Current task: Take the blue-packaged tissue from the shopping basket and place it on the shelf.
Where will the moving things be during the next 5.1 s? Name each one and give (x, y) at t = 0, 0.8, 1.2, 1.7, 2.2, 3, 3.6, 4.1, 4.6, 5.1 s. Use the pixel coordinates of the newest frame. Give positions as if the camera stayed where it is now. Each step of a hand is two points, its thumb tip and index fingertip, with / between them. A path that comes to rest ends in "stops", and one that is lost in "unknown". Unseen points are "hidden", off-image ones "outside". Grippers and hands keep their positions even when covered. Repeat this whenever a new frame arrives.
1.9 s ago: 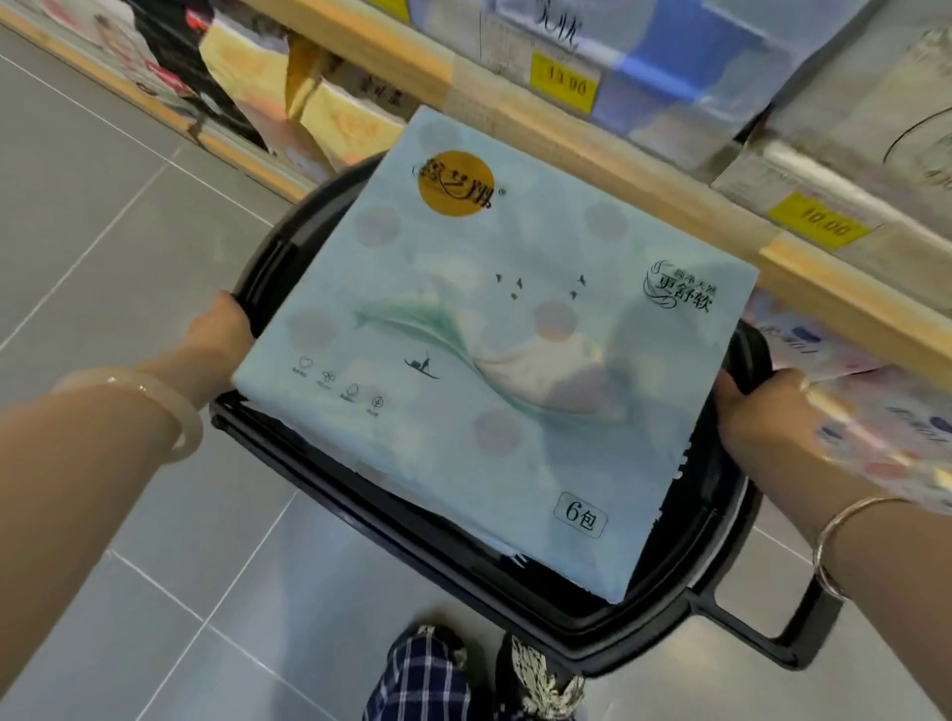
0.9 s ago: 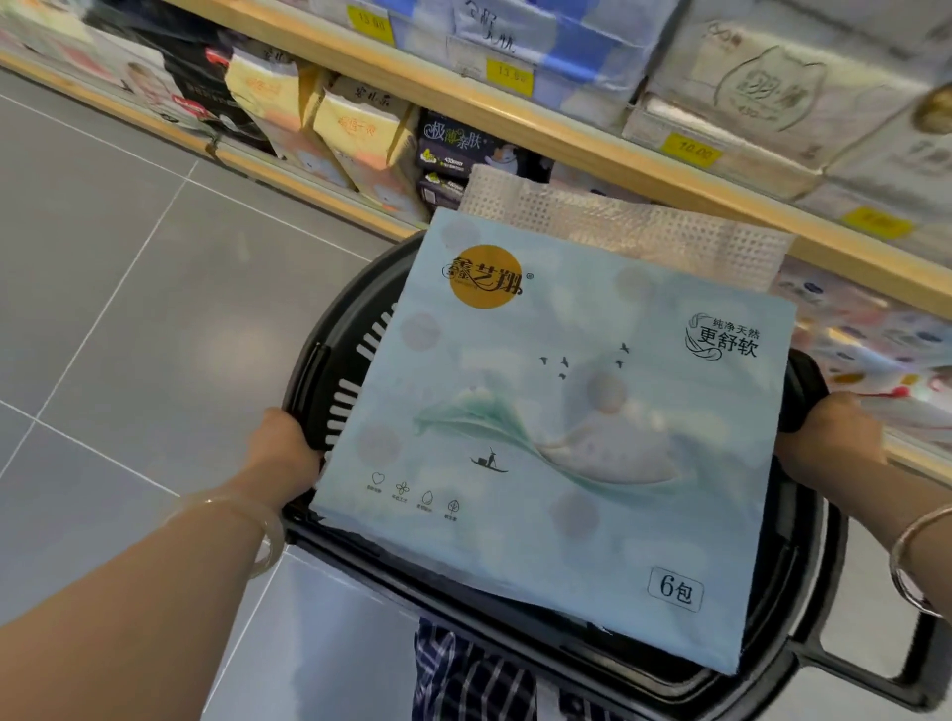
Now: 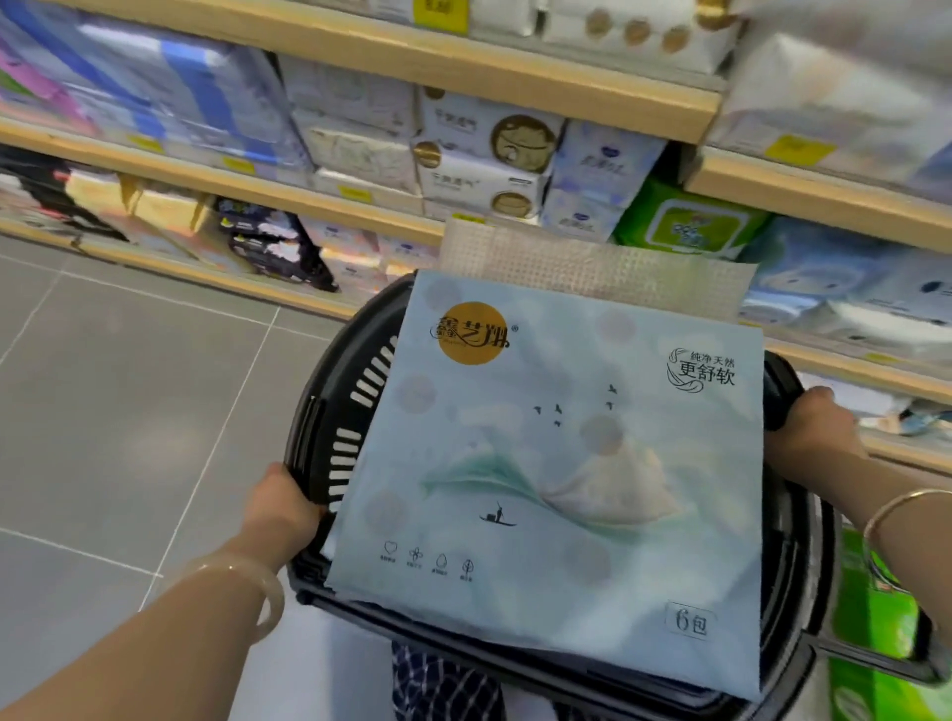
black plastic shopping basket: (558, 513) (780, 513) (751, 492) (733, 483) (761, 475) (772, 478) (772, 478) (772, 478) hidden hidden
light blue tissue pack: (558, 476) (799, 487) (766, 468) (746, 459) (741, 460) (758, 463) (906, 436) hidden hidden hidden
left hand: (320, 505)/(291, 487) (589, 511)/(556, 499) (591, 496)/(564, 486) (588, 492)/(560, 486) (637, 419)/(618, 431) (722, 422)/(692, 416) (875, 377)/(810, 370) unknown
right hand: (739, 439)/(804, 418) (941, 456)/outside (864, 453)/(903, 441) (846, 441)/(872, 429) (861, 388)/(855, 413) (833, 431)/(823, 426) outside unknown

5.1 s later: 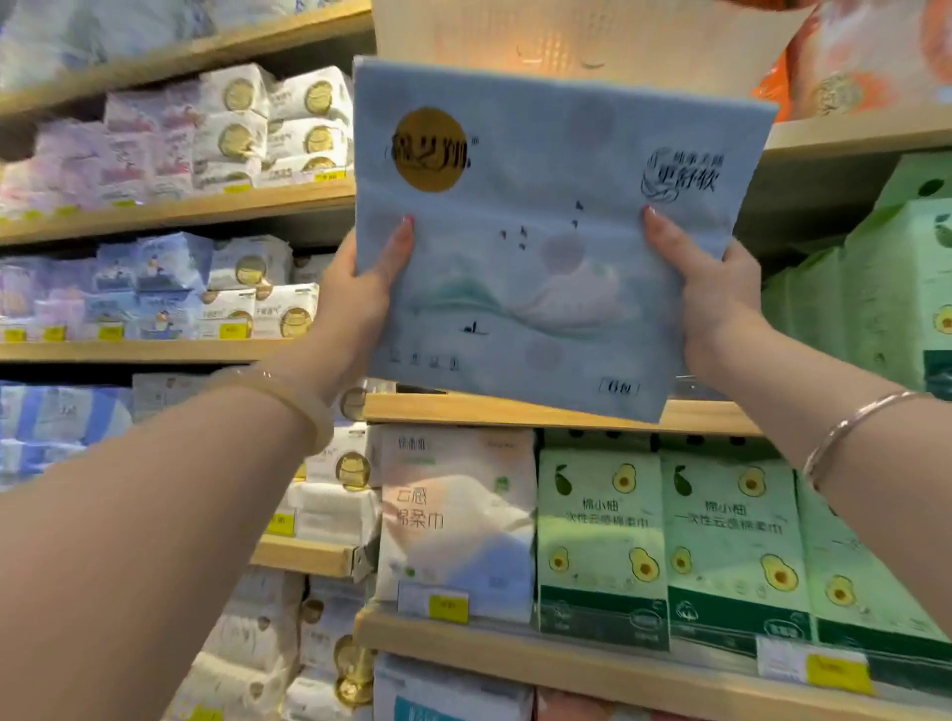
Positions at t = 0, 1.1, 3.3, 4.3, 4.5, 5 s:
light blue tissue pack: (547, 241) (516, 308) (506, 328) (500, 368) stops
left hand: (406, 214)/(406, 216) (445, 290)/(430, 287) (459, 352)/(437, 342) (500, 572)/(474, 552) outside outside
right hand: (637, 205)/(653, 212) (579, 274)/(586, 265) (564, 358)/(584, 322) (543, 558)/(571, 530) outside outside

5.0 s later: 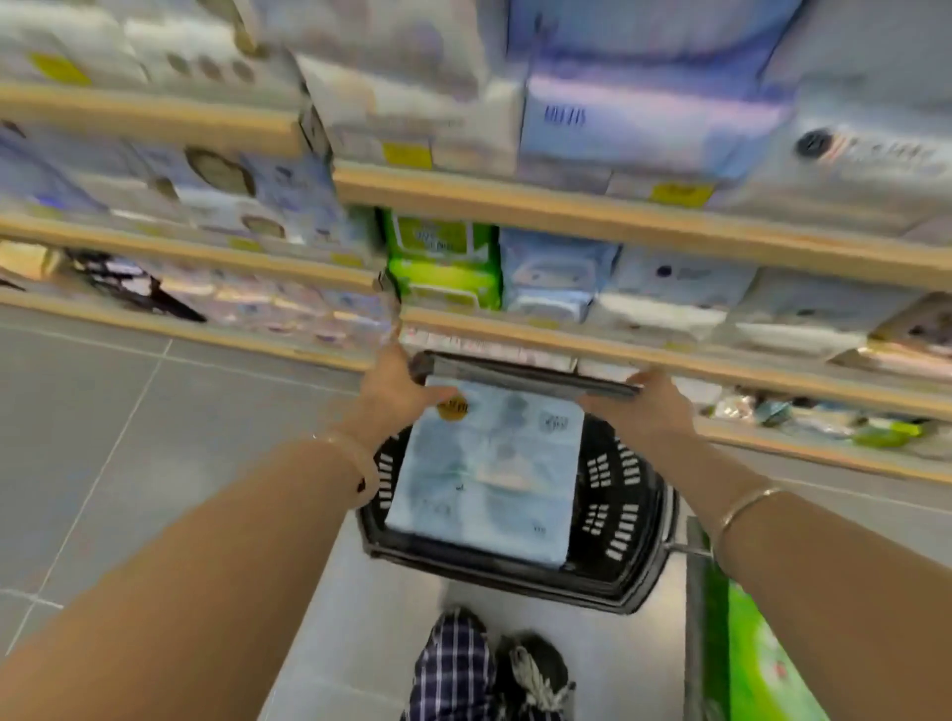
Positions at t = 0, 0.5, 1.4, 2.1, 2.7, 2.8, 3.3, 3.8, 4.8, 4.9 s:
light blue tissue pack: (488, 470) (488, 467) (478, 452) hidden hidden hidden hidden hidden hidden hidden
left hand: (455, 387)/(408, 356) (444, 463)/(440, 445) (425, 431)/(418, 413) unknown
right hand: (576, 392)/(621, 388) (521, 462)/(541, 463) (523, 452)/(540, 421) outside unknown

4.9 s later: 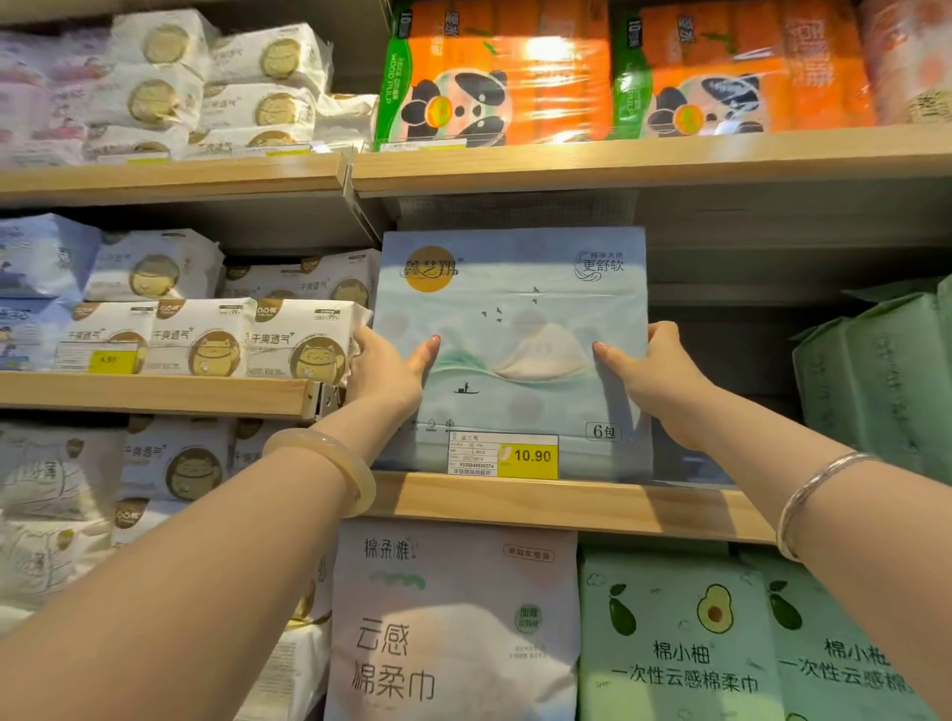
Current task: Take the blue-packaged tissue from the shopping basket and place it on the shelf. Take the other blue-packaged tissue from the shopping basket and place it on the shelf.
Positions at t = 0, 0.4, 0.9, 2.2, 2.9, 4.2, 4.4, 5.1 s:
light blue tissue pack: (513, 354) (693, 373) stops
light blue tissue pack: hidden hidden hidden hidden hidden hidden outside (261, 602)
left hand: (432, 332)/(368, 329) (420, 338)/(348, 337) (464, 412)/(362, 418) unknown
right hand: (596, 340)/(632, 335) (606, 345)/(670, 309) (673, 397)/(706, 351) unknown

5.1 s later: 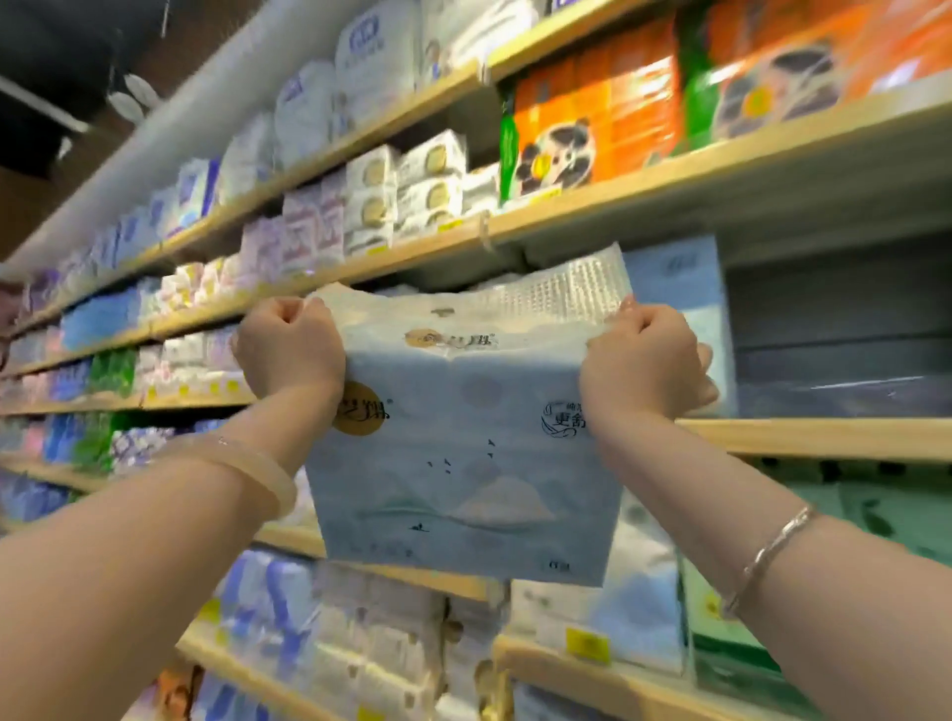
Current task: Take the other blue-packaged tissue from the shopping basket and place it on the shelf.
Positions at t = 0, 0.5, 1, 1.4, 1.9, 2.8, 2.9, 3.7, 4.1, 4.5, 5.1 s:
light blue tissue pack: (469, 453) (767, 227) outside (946, 298) (914, 310) (880, 324) (886, 327) hidden hidden (886, 329) hidden
left hand: (308, 297)/(323, 315) (518, 156)/(548, 167) (697, 160)/(733, 173) (719, 182)/(704, 202) (801, 211)/(724, 233) unknown
right hand: (641, 296)/(614, 316) outside outside outside outside outside outside unknown

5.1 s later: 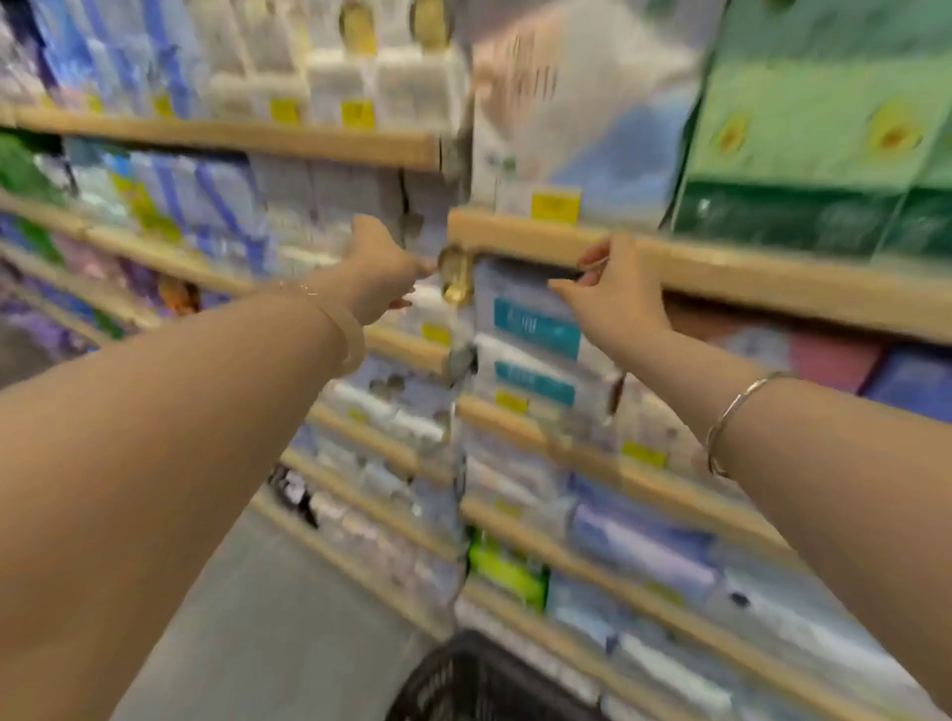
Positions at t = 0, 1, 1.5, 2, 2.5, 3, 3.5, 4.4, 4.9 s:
light blue tissue pack: hidden outside outside outside outside outside (460, 534) hidden hidden
left hand: (417, 256)/(387, 249) outside outside outside outside (459, 706)/(437, 701) (401, 455)/(361, 477) unknown
right hand: (547, 277)/(575, 259) outside outside outside outside outside (515, 477)/(579, 468) unknown

